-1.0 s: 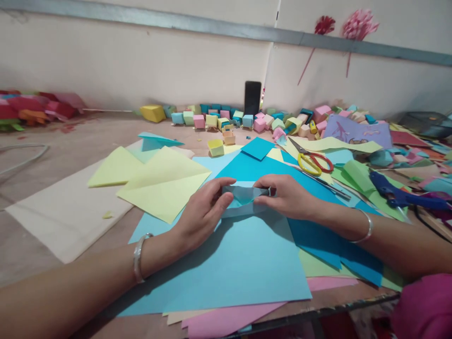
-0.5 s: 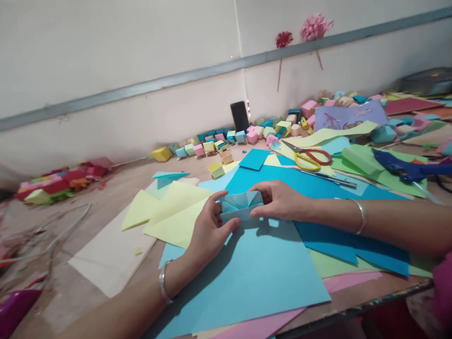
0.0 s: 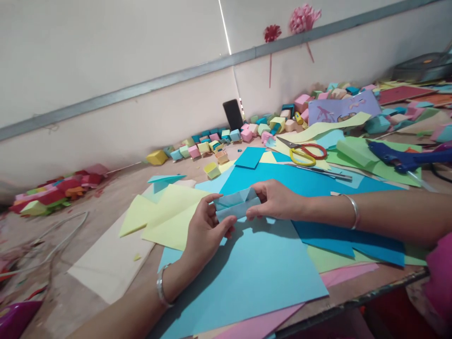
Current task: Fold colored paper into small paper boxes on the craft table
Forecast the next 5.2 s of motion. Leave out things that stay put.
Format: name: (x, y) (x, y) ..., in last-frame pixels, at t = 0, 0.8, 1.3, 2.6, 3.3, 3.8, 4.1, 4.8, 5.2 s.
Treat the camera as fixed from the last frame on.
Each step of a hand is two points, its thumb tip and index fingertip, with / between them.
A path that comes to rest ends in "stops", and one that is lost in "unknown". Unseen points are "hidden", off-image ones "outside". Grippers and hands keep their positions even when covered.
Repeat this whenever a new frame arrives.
small light blue folded paper: (237, 203) (234, 202) (224, 194) (230, 197) (230, 196) (232, 198) (235, 201) (238, 206) (235, 203)
left hand: (237, 214)/(222, 198) (235, 211)/(236, 220) (224, 202)/(223, 212) (229, 205)/(231, 211) (229, 204)/(231, 209) (228, 205)/(233, 207) (231, 207)/(236, 208) (224, 213)/(231, 203) (225, 208)/(226, 206)
right hand: (245, 218)/(247, 210) (242, 215)/(243, 208) (246, 205)/(248, 191) (246, 207)/(254, 204) (250, 200)/(253, 199) (246, 201)/(252, 202) (245, 204)/(248, 204) (253, 200)/(245, 197) (258, 200)/(247, 206)

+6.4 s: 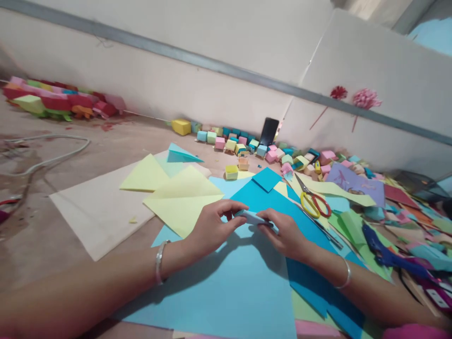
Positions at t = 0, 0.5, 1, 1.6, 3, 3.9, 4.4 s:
small light blue folded paper: (254, 219) (247, 189) (248, 193) (252, 194) (255, 203) (252, 212) (249, 203)
left hand: (247, 217)/(249, 209) (248, 194)/(257, 188) (248, 195)/(256, 196) (249, 197)/(260, 189) (256, 206)/(255, 206) (257, 209)/(256, 212) (249, 197)/(249, 197)
right hand: (260, 224)/(256, 222) (244, 201)/(244, 207) (246, 203)/(241, 212) (265, 197)/(263, 190) (264, 200)/(264, 207) (262, 204)/(261, 209) (259, 198)/(259, 200)

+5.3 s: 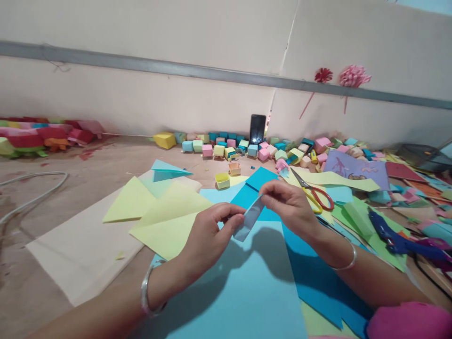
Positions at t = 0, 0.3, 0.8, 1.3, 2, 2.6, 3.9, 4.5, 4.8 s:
small light blue folded paper: (249, 218) (252, 210) (250, 203) (252, 205) (245, 214) (239, 223) (238, 242) stops
left hand: (242, 215)/(247, 218) (248, 220)/(246, 220) (236, 210)/(240, 211) (238, 209)/(241, 221) (246, 217)/(247, 217) (228, 225)/(229, 234) (263, 297)/(243, 242) (257, 290)/(231, 241) (256, 295)/(226, 247)
right hand: (262, 197)/(262, 200) (265, 191)/(266, 196) (265, 189)/(263, 193) (268, 189)/(264, 193) (252, 211)/(247, 216) (249, 213)/(252, 221) (254, 231)/(258, 237) stops

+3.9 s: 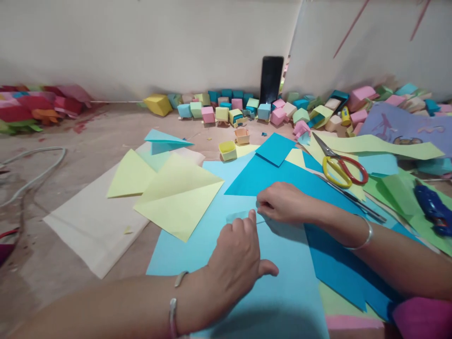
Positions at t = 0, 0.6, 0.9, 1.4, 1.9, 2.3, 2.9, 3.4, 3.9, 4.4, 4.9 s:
small light blue folded paper: (245, 218) (246, 220) (248, 219) (252, 218) (247, 219) (246, 222) (248, 218) (253, 216) (241, 197) (233, 221) (240, 213)
left hand: (272, 270)/(251, 218) (266, 262)/(238, 216) (265, 268)/(232, 221) (268, 268)/(244, 232) (263, 286)/(246, 223) (240, 276)/(220, 229) (258, 272)/(245, 229) (256, 270)/(245, 230) (255, 246)/(255, 239) (235, 234)/(233, 219) (231, 224)/(228, 217)
right hand: (263, 207)/(268, 213) (262, 209)/(270, 215) (263, 208)/(270, 215) (265, 207)/(267, 213) (263, 207)/(266, 213) (265, 208)/(266, 214) (254, 224)/(265, 209) (273, 211)/(270, 205) (263, 209)/(264, 213) (243, 222)/(247, 212) (253, 207)/(250, 201)

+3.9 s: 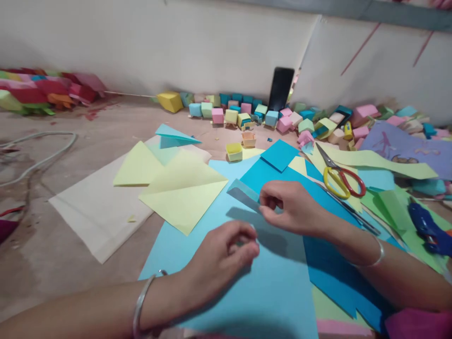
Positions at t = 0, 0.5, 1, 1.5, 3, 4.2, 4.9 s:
small light blue folded paper: (245, 196) (236, 218) (243, 211) (246, 218) (245, 217) (241, 219) (245, 215)
left hand: (256, 244)/(256, 237) (237, 230)/(236, 216) (234, 221)/(232, 214) (241, 210)/(243, 211) (231, 209)/(233, 192) (209, 223)/(220, 226) (247, 260)/(233, 242)
right hand: (265, 209)/(266, 214) (245, 220)/(249, 211) (256, 206)/(254, 201) (251, 212)/(250, 203) (270, 200)/(264, 201) (266, 207)/(264, 215) (273, 208)/(265, 215)

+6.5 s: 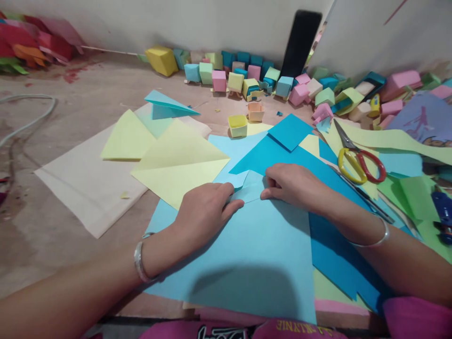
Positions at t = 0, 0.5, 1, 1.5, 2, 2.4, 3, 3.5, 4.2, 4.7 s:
small light blue folded paper: (246, 187) (245, 187) (229, 193) (228, 193) (234, 193) (239, 191) (257, 201) (253, 204) (259, 203) (255, 203)
left hand: (240, 202)/(226, 203) (241, 203)/(226, 204) (212, 211)/(201, 204) (218, 212)/(199, 214) (213, 206)/(195, 210) (232, 189)/(222, 184) (243, 193)/(247, 191) (240, 204)/(244, 205) (243, 207)/(253, 204) (257, 236)/(243, 225)
right hand: (261, 194)/(273, 190) (261, 189)/(266, 190) (253, 197)/(258, 197) (239, 203)/(251, 197) (267, 192)/(261, 194) (259, 193)/(259, 200) (266, 188)/(255, 174) (275, 215)/(261, 209) (292, 189)/(287, 193) (278, 208)/(284, 216)

